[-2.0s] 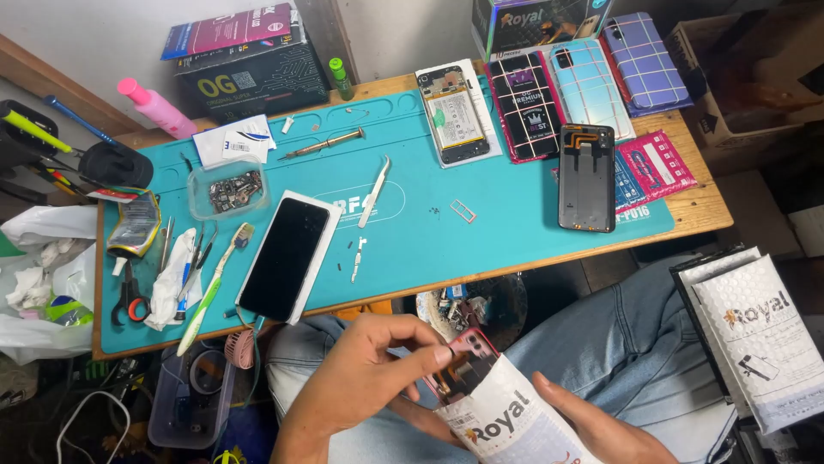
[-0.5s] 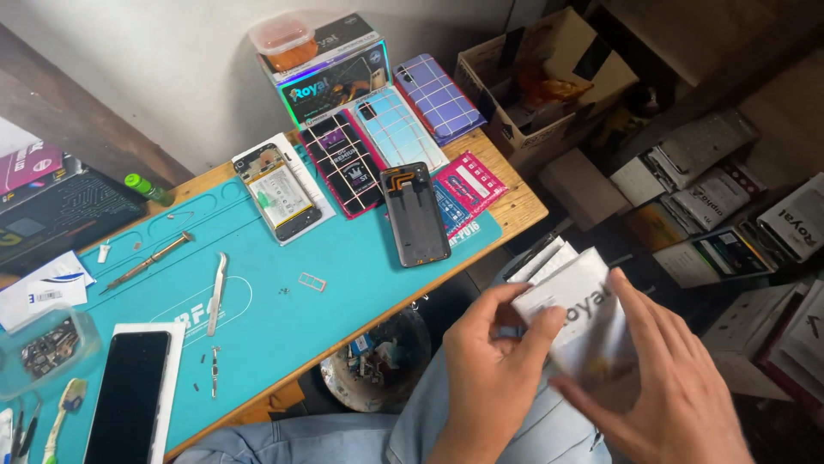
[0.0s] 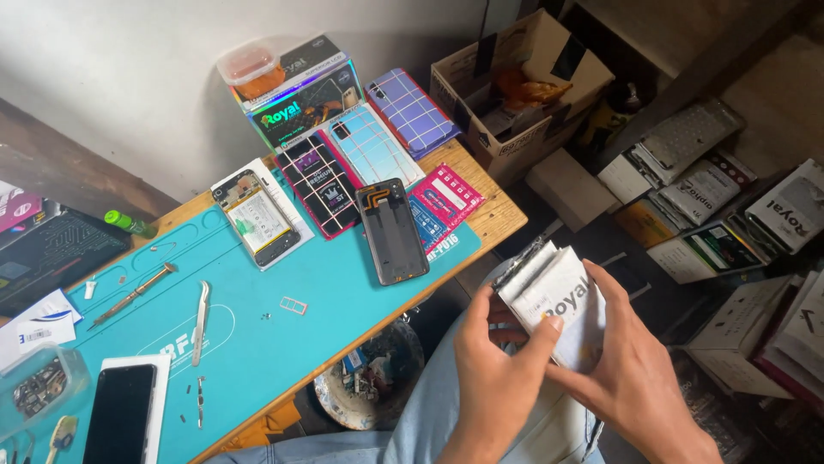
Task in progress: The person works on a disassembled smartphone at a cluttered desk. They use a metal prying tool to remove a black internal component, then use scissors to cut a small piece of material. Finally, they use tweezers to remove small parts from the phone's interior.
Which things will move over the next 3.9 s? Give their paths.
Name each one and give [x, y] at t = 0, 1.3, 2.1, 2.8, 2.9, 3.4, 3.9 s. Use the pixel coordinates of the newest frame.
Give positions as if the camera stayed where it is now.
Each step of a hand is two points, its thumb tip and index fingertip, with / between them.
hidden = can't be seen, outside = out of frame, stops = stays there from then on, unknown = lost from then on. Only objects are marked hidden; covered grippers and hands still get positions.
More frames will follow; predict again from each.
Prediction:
white Royal bubble sleeve: [566, 307] outside outside hidden hidden hidden hidden
stack of Royal screen packets: [528, 273] outside hidden hidden hidden hidden hidden
opened phone with exposed battery: [256, 217] [256, 217] [256, 217] [256, 217] [256, 217] [256, 217] [230, 221]
left hand: [555, 319]/[523, 282] [605, 406]/[579, 367] [579, 382]/[558, 363] [246, 399]/[249, 389] [227, 411]/[228, 402] [232, 409]/[232, 401] [222, 419]/[224, 412]
right hand: [536, 363]/[589, 267] outside outside unknown

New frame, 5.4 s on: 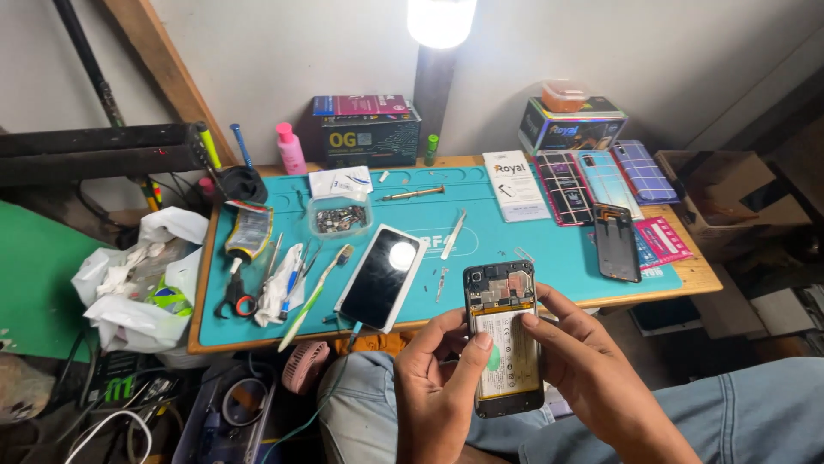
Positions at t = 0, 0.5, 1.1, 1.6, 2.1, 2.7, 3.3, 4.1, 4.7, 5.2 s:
opened phone with exposed battery: [503, 339] [481, 298] [520, 181] stops
black screen assembly with orange flex cable: [617, 242] [617, 242] [617, 242] [617, 242] [616, 241] [574, 251] [584, 249] [611, 234] [614, 248] [613, 249]
curved metal tweezers: [453, 235] [453, 235] [453, 235] [453, 235] [453, 235] [464, 219] [463, 214] [578, 223] [543, 276] [539, 277]
left hand: [485, 337]/[487, 316] [473, 311]/[471, 291] [520, 180]/[497, 179] [542, 195]/[531, 193] [612, 249]/[612, 264] [510, 228]/[494, 222] [498, 206]/[494, 207] [646, 233]/[625, 194] [595, 257]/[590, 249] [589, 256]/[584, 248]
right hand: [528, 319]/[508, 287] [500, 271]/[483, 256] [740, 200]/[730, 204] [734, 196]/[726, 196] [725, 197]/[721, 199] [588, 256]/[577, 241] [596, 252]/[582, 242] [605, 258]/[598, 247] [617, 248]/[601, 233] [610, 249]/[596, 235]

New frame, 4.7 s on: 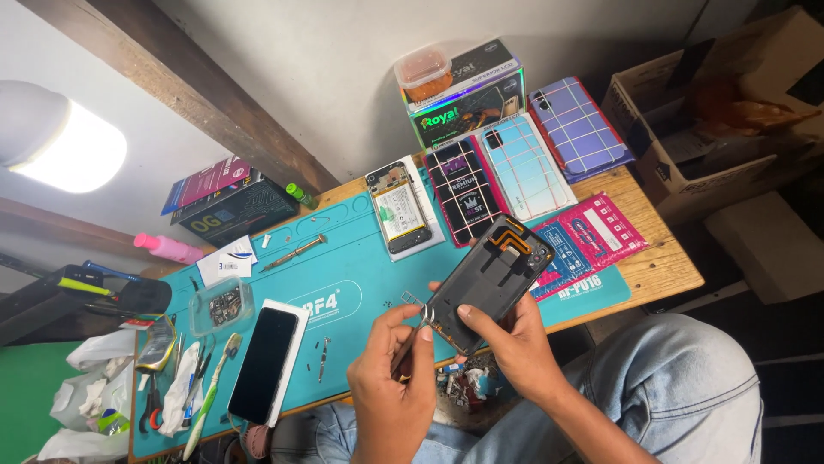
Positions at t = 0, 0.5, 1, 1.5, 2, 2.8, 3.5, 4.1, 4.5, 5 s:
black screen assembly with orange flex cable: [489, 284] [489, 286] [494, 282] [488, 283] [445, 278] [443, 278] [442, 282] [443, 279] [441, 283] [439, 291]
curved metal tweezers: [412, 335] [407, 335] [405, 312] [397, 334] [419, 351] [418, 347] [429, 338] [417, 351] [428, 340] [425, 336]
left hand: [425, 331]/[423, 316] [421, 328]/[423, 312] [443, 301]/[427, 307] [413, 327]/[413, 309] [431, 347]/[432, 346] [430, 342]/[432, 338] [428, 344]/[435, 319] [432, 341]/[431, 340] [427, 345]/[432, 321] [422, 340]/[429, 324]
right hand: [460, 305]/[451, 280] [453, 308]/[446, 283] [462, 305]/[461, 280] [461, 315]/[459, 267] [447, 325]/[436, 273] [439, 333]/[431, 279] [440, 334]/[432, 278] [440, 334]/[433, 278] [441, 334]/[431, 278] [440, 339]/[427, 283]

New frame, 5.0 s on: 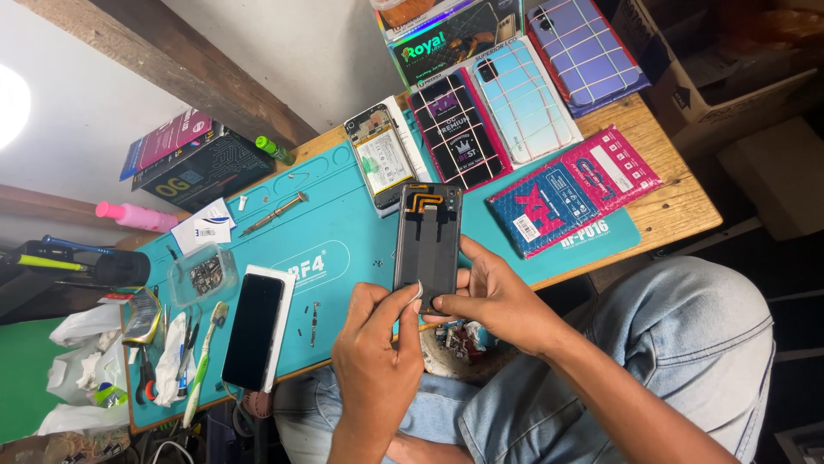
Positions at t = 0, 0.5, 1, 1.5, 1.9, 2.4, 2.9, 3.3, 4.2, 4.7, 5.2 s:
black screen assembly with orange flex cable: [427, 250] [424, 254] [421, 257] [436, 241] [441, 235] [440, 236] [434, 246] [453, 247] [452, 254] stops
curved metal tweezers: [413, 300] [412, 297] [414, 288] [376, 267] [327, 229] [326, 236] stops
left hand: [411, 304]/[418, 287] [424, 301]/[417, 292] [416, 302]/[412, 297] [387, 277]/[388, 264] [335, 234]/[333, 215] [425, 276]/[425, 276] [404, 255]/[403, 253] [423, 274]/[433, 263] [443, 265]/[439, 261] [428, 246]/[428, 254] [424, 237]/[426, 241]
right hand: [430, 302]/[414, 242] [436, 299]/[410, 251] [431, 300]/[406, 262] [434, 272]/[423, 234] [436, 265]/[438, 215] [440, 272]/[429, 223] [439, 281]/[430, 223] [452, 256]/[445, 210] [452, 259]/[451, 207] [448, 263]/[453, 213] [451, 255]/[453, 206]

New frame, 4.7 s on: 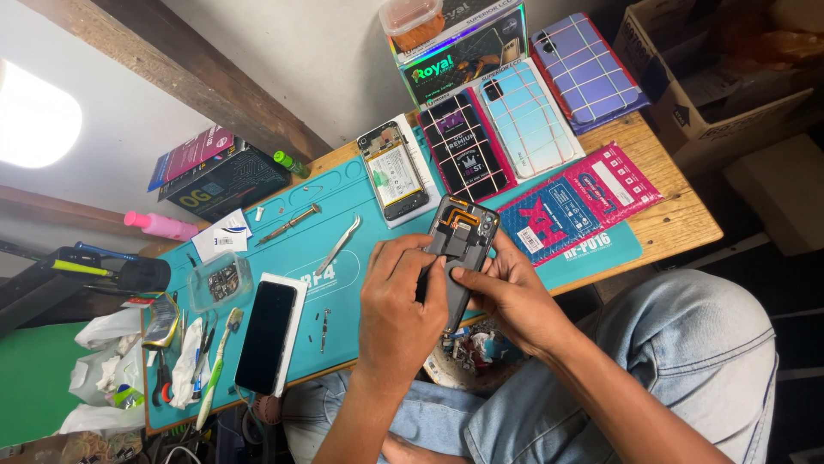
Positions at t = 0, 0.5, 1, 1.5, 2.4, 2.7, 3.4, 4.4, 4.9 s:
black screen assembly with orange flex cable: [456, 263] [458, 263] [460, 259] [461, 254] [464, 251] [464, 254] [451, 254] [435, 247] [433, 245]
left hand: [435, 255]/[435, 262] [431, 246]/[433, 250] [460, 284]/[458, 255] [452, 265]/[453, 258] [451, 251]/[450, 256] [451, 260]/[452, 258] [452, 262]/[450, 260] [449, 266]/[451, 254] [453, 259]/[453, 254]
right hand: [455, 272]/[459, 224] [457, 265]/[460, 218] [465, 253]/[458, 222] [464, 254]/[455, 224] [473, 253]/[463, 227] [472, 254]/[465, 225] [471, 257]/[465, 219] [468, 255]/[473, 214] [468, 258]/[477, 222]

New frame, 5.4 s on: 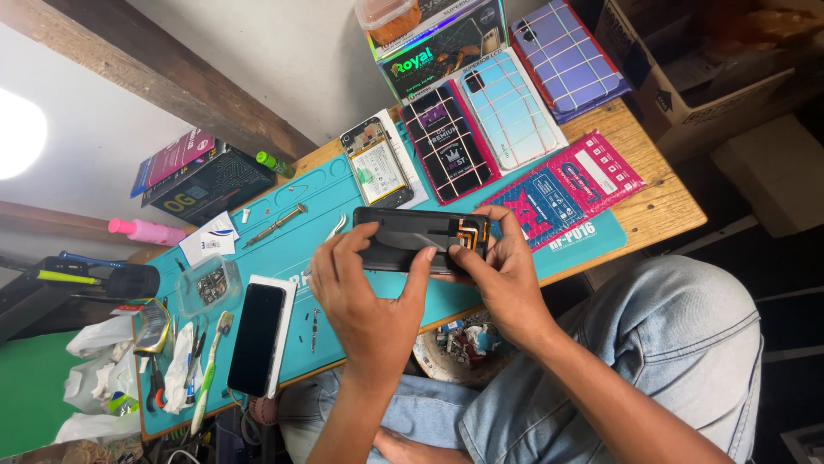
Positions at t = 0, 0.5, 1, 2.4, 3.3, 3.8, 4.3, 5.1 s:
black screen assembly with orange flex cable: [420, 241] [417, 239] [421, 235] [420, 240] [423, 229] [429, 222] [460, 215] [524, 203]
thin black film strip: [409, 244] [422, 252] [433, 264] [437, 255] [461, 273] [466, 264] hidden hidden
black and red scissors: [156, 388] [156, 388] [156, 388] [156, 388] [156, 388] [156, 388] [156, 388] [142, 400]
left hand: [422, 248]/[378, 225] [424, 248]/[412, 239] [426, 255]/[434, 246] [433, 253]/[431, 247] [463, 268]/[459, 253] [486, 304]/[462, 260] [311, 367]/[314, 352] [148, 407]/[135, 408]
right hand: [456, 249]/[469, 214] [449, 245]/[451, 219] [453, 240]/[455, 214] [451, 243]/[454, 220] [459, 235]/[462, 211] [463, 236]/[473, 207] [483, 237]/[488, 210] [541, 202]/[532, 192]

